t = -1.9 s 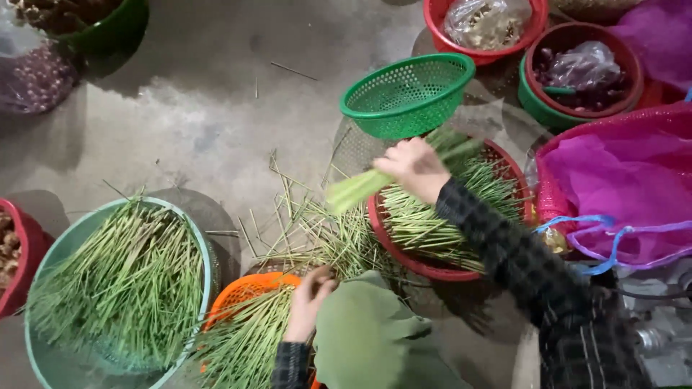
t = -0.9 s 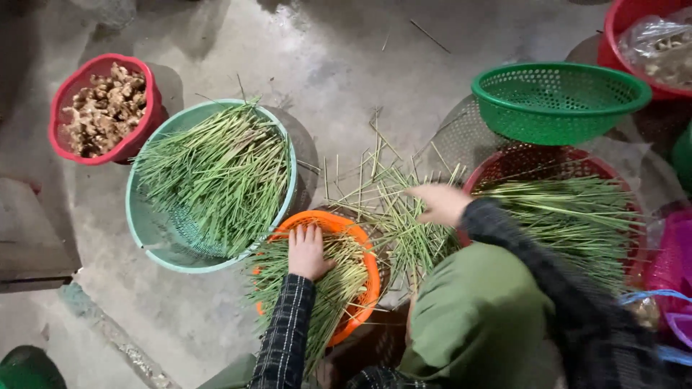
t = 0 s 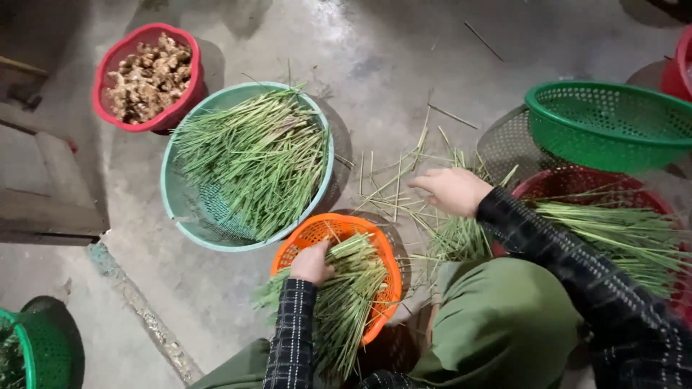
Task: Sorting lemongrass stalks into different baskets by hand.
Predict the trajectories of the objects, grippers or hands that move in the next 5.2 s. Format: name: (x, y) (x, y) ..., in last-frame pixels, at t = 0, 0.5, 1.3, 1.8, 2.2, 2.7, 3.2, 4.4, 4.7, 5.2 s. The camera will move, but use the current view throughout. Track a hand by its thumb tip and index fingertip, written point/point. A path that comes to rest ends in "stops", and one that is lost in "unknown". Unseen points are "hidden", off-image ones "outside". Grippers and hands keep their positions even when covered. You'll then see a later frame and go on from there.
handful of mixed lemongrass stalks: (322, 264) (302, 261) (282, 226) (289, 227) (335, 223) (354, 219) stops
bunch of pale green lemongrass stalks: hidden hidden hidden hidden hidden hidden (378, 175) (407, 176) (434, 132) (408, 152)
left hand: (331, 271)/(326, 251) (316, 274)/(316, 263) (297, 236)/(300, 223) (316, 227)/(316, 214) (347, 219)/(352, 208) (360, 224)/(362, 217) (374, 221)/(364, 204) (368, 214)/(365, 204) (367, 214)/(363, 208) (376, 216)/(378, 210)
right hand: (431, 201)/(414, 186) (387, 223)/(374, 207) (390, 178)/(393, 173) (348, 174)/(330, 194) (402, 169)/(404, 135) (361, 174)/(354, 165) (377, 177)/(379, 166) (374, 183)/(380, 180) (410, 137)/(417, 132) (387, 148)/(384, 161)

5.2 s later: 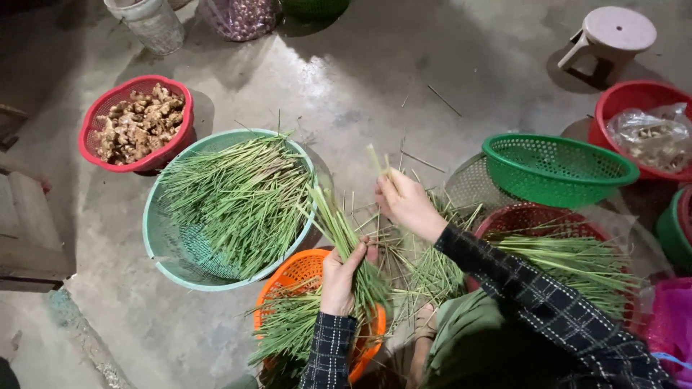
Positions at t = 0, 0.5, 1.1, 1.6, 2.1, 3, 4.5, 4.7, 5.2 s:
bunch of pale green lemongrass stalks: (394, 188) (426, 178) (399, 204) (395, 218) (381, 217) (405, 195) (400, 210) (411, 205) (404, 210)
left hand: (365, 246)/(366, 240) (359, 245)/(362, 239) (364, 247)/(370, 242) (364, 247)/(365, 244) (372, 245)/(370, 243) (368, 247)/(370, 242) (359, 246)/(357, 245) (357, 245)/(355, 244) (351, 243)/(351, 242)
right hand: (376, 184)/(372, 196) (396, 178)/(396, 172) (372, 202)/(371, 207) (367, 218)/(366, 215) (353, 238)/(361, 230) (381, 194)/(376, 190) (369, 221)/(373, 216) (377, 216)/(380, 210) (375, 219)/(380, 217)

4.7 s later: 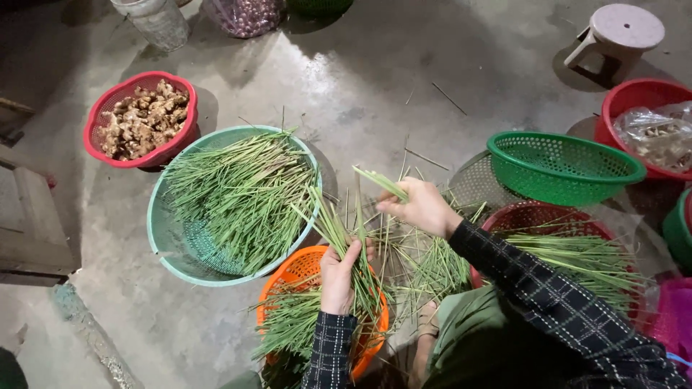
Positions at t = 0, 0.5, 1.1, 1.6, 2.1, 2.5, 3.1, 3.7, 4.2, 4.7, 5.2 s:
handful of mixed lemongrass stalks: (347, 249) (347, 248) (347, 247) (354, 248) (363, 251) (349, 250) (364, 251) stops
bunch of pale green lemongrass stalks: (413, 201) (405, 206) (407, 208) (402, 201) (396, 215) (409, 200) (398, 215) (437, 172) (406, 211) (405, 211) (410, 222)
left hand: (358, 241)/(356, 240) (352, 238)/(352, 238) (361, 242)/(358, 240) (369, 242)/(368, 239) (376, 248)/(377, 247) (361, 242)/(363, 235) (376, 250)/(378, 248) (369, 250)/(366, 240) (371, 252)/(371, 246) (376, 252)/(371, 246) (378, 249)/(374, 245)
right hand: (379, 212)/(381, 205) (376, 215)/(381, 213) (381, 214)/(387, 218) (377, 196)/(379, 198) (364, 224)/(368, 219) (380, 196)/(379, 195) (363, 223)/(370, 218) (416, 146)/(416, 149) (375, 220)/(378, 214) (375, 224)/(381, 220) (382, 235)/(393, 232)

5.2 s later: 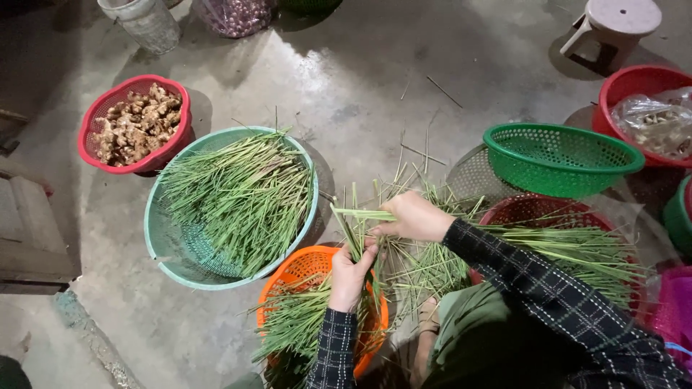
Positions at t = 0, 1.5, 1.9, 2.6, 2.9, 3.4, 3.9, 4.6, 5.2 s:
bunch of pale green lemongrass stalks: (405, 218) (396, 215) (406, 209) (379, 223) (375, 218) (410, 198) (397, 191) (400, 194) (383, 207)
single lemongrass stalk: hidden hidden (309, 267) (314, 242) (339, 237) (331, 233) hidden hidden hidden
handful of mixed lemongrass stalks: hidden hidden hidden hidden hidden hidden (304, 303) (287, 292) (332, 263)
left hand: (374, 245)/(370, 242) (311, 225)/(317, 203) (318, 255)/(313, 253) (318, 249)/(314, 248) (342, 240)/(338, 237) (334, 229)/(334, 228) (326, 306)/(312, 294) (309, 296)/(304, 283) (335, 242)/(338, 235)
right hand: (378, 232)/(389, 228) (380, 229)/(365, 208) (385, 220)/(373, 210) (344, 235)/(349, 231) (343, 224)/(352, 229) (378, 201)/(373, 183) (365, 181)/(371, 196) (370, 181)/(373, 201) (344, 216)/(346, 211)

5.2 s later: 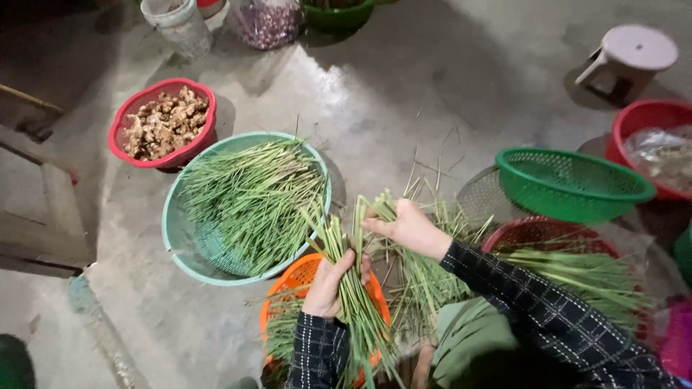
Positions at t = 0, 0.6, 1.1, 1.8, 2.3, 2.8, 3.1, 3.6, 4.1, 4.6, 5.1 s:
bunch of pale green lemongrass stalks: (402, 223) (426, 201) (409, 221) (406, 227) (412, 226) (403, 233) (451, 177) (423, 193) (405, 233) (417, 215) (415, 214)
handful of mixed lemongrass stalks: (348, 274) (344, 267) (364, 268) (359, 264) (355, 264) (362, 260) (354, 261) (364, 260) (371, 275) (367, 271) (363, 270)
left hand: (353, 254)/(355, 247) (359, 247)/(355, 251) (394, 261)/(386, 254) (383, 253)/(376, 257) (375, 251)/(369, 252) (369, 258)/(357, 236) (361, 264)/(350, 239) (377, 259)/(360, 236) (384, 263)/(387, 252) (380, 259)/(381, 254) (368, 254)/(374, 236)
right hand: (365, 228)/(366, 224) (400, 182)/(399, 180) (376, 206)/(377, 204) (377, 235)/(375, 228) (376, 219)/(371, 215) (372, 235)/(373, 230) (442, 148)/(433, 158) (412, 181)/(399, 194) (374, 251)/(379, 243) (387, 202)/(388, 199) (394, 204)/(389, 195)

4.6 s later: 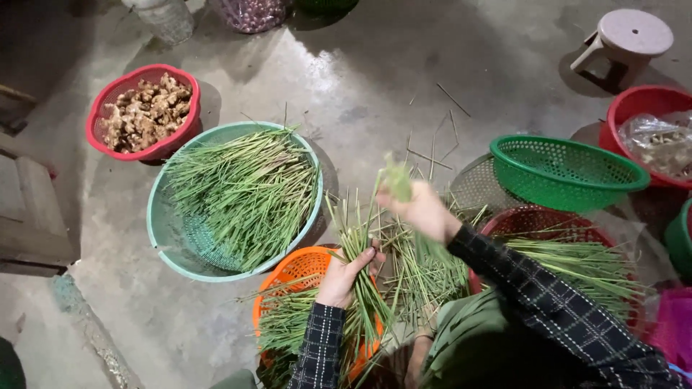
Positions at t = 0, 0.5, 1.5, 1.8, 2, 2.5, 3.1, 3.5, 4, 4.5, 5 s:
bunch of pale green lemongrass stalks: (411, 205) (410, 205) (410, 206) (405, 212) (439, 175) (434, 203) (395, 235) (398, 219) (405, 215) (396, 226) (417, 215)
handful of mixed lemongrass stalks: (360, 264) (356, 262) (359, 259) (359, 258) (354, 262) (348, 263) (357, 255) (359, 256) (358, 251) stops
left hand: (373, 251)/(375, 245) (362, 246)/(367, 227) (366, 246)/(365, 240) (367, 246)/(367, 241) (371, 248)/(368, 239) (354, 239)/(352, 235) (364, 244)/(354, 235) (377, 246)/(365, 233) (378, 247)/(368, 236) (375, 252)/(367, 245) (379, 250)/(364, 224)
right hand: (380, 193)/(381, 190) (387, 195)/(381, 185) (371, 200)/(374, 200) (370, 206)/(374, 207) (419, 151)/(410, 153) (410, 206)/(405, 189) (362, 247)/(369, 241) (364, 222)/(371, 209) (369, 212)/(372, 206) (372, 239)/(374, 230) (386, 218)/(384, 203)

